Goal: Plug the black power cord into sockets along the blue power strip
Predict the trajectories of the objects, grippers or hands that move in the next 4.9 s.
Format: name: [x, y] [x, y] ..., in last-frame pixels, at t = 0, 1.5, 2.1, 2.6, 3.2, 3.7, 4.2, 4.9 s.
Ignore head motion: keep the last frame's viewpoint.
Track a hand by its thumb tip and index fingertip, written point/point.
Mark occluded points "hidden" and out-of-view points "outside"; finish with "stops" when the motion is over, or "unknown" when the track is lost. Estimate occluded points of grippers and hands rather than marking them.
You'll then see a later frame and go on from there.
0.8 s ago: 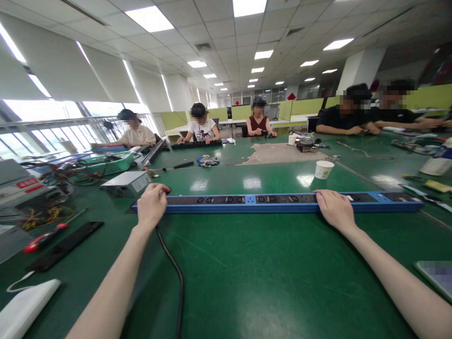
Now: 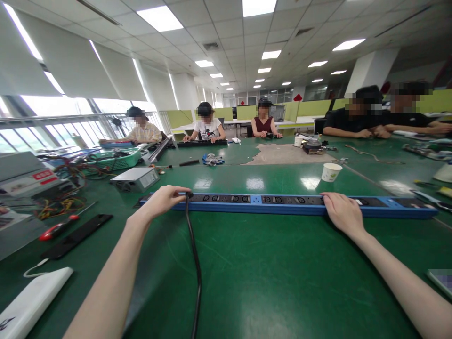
black power cord with plug: [197, 259] [200, 247] [224, 240] [214, 201] [230, 228] stops
left hand: [189, 198]/[192, 193] [178, 182]/[173, 182] [200, 193]/[201, 198] [152, 102]/[168, 105] [182, 167]/[176, 166] [175, 184]/[172, 184] [187, 184]/[184, 183] [186, 184]/[184, 183]

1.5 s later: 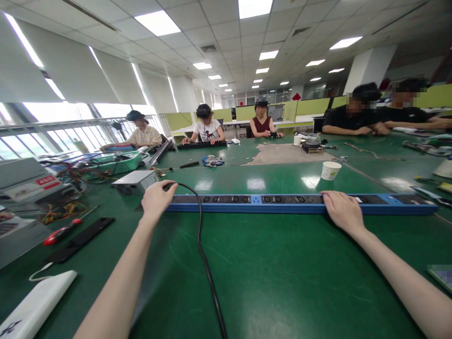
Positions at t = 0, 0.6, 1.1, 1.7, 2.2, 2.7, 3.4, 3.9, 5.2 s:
black power cord with plug: [201, 248] [224, 240] [214, 201] [230, 228] [229, 231] [232, 230] [232, 231] [238, 228] [234, 233]
left hand: [178, 184]/[173, 184] [199, 194]/[200, 199] [151, 106]/[166, 109] [181, 169]/[175, 169] [175, 186]/[172, 186] [187, 186]/[184, 185] [186, 186]/[184, 184] [187, 192]/[183, 190] [196, 187]/[191, 188]

